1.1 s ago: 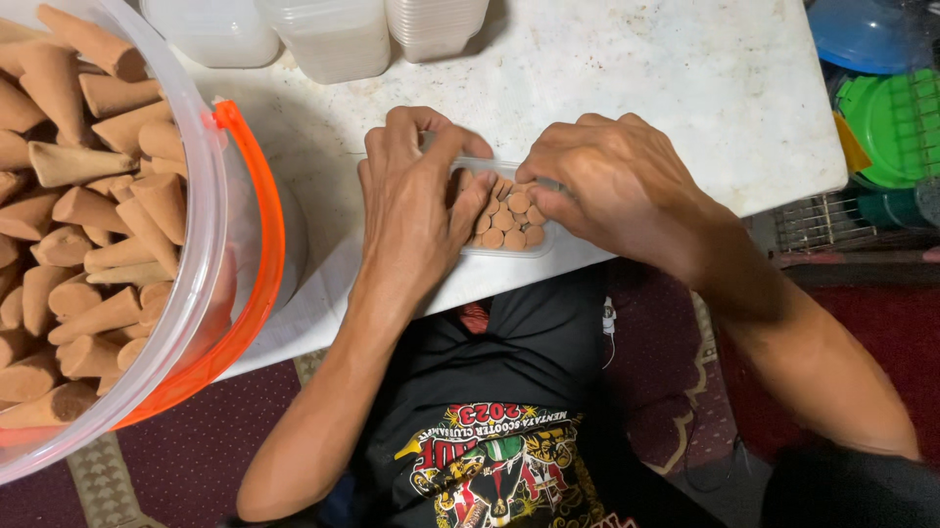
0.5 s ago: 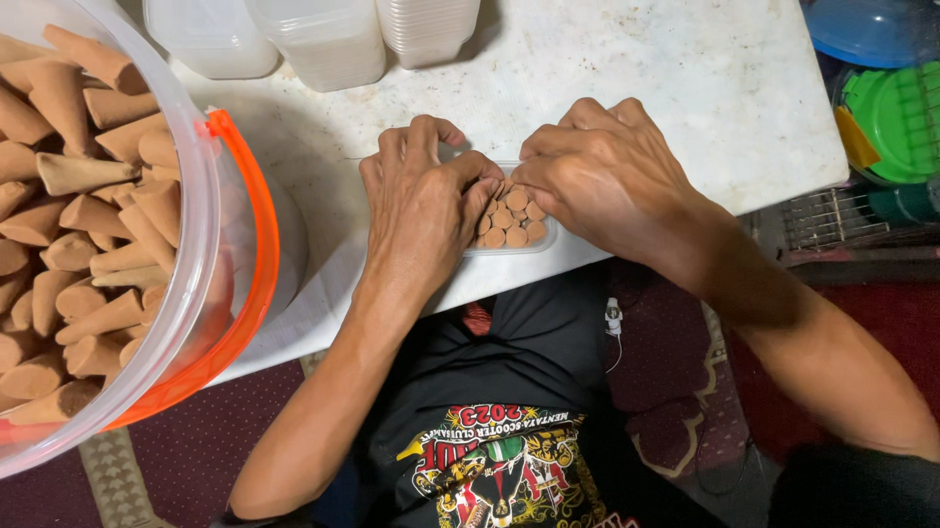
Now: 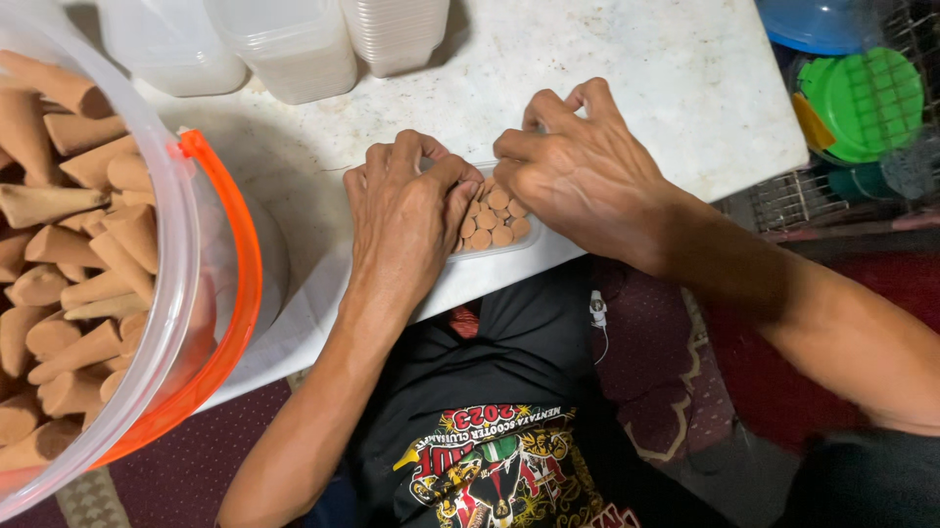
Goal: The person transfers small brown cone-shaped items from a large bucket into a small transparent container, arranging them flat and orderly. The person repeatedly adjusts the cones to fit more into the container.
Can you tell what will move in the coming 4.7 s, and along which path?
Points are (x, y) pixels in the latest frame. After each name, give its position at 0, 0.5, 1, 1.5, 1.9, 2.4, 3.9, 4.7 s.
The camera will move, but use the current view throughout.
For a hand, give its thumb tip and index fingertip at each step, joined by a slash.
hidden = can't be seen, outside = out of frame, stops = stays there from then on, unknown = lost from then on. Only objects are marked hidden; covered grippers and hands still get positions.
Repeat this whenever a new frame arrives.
left hand: (471, 182)/(470, 186) (475, 183)/(471, 187) (442, 179)/(447, 166) (475, 218)/(471, 205) (489, 235)/(488, 219) (485, 233)/(491, 217) (491, 219)/(489, 214) (495, 232)/(490, 225)
right hand: (532, 175)/(529, 183) (531, 163)/(530, 178) (524, 195)/(513, 182) (505, 206)/(497, 201) (530, 219)/(527, 208) (528, 207)/(520, 196) (535, 211)/(551, 227) (534, 212)/(546, 235)

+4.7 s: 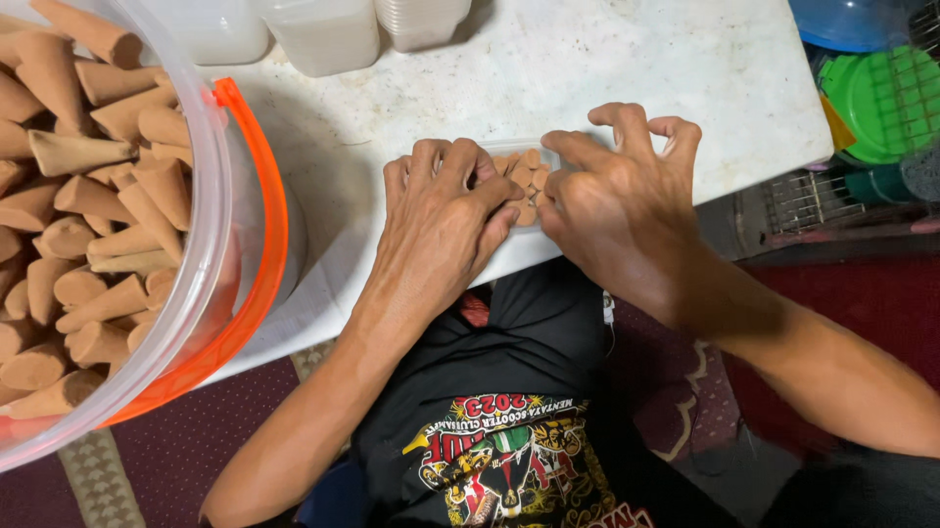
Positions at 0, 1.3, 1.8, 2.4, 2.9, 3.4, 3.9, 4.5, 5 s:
small clear container of brown cones: (514, 188) (493, 185) (501, 183) (517, 192) (524, 193) (526, 192) (518, 193) (525, 193) (531, 191)
left hand: (517, 209)/(512, 202) (487, 209)/(483, 206) (497, 193)/(490, 190) (499, 197)/(496, 198) (497, 185)/(499, 177) (494, 175)/(497, 174) (490, 176)/(491, 174) (492, 173)/(494, 175) (521, 181)/(518, 175)
right hand: (556, 191)/(567, 215) (523, 188)/(523, 197) (510, 202)/(511, 197) (540, 202)/(544, 206) (549, 189)/(541, 191) (573, 175)/(556, 165) (530, 184)/(529, 174) (540, 180)/(527, 165) (564, 163)/(554, 137)

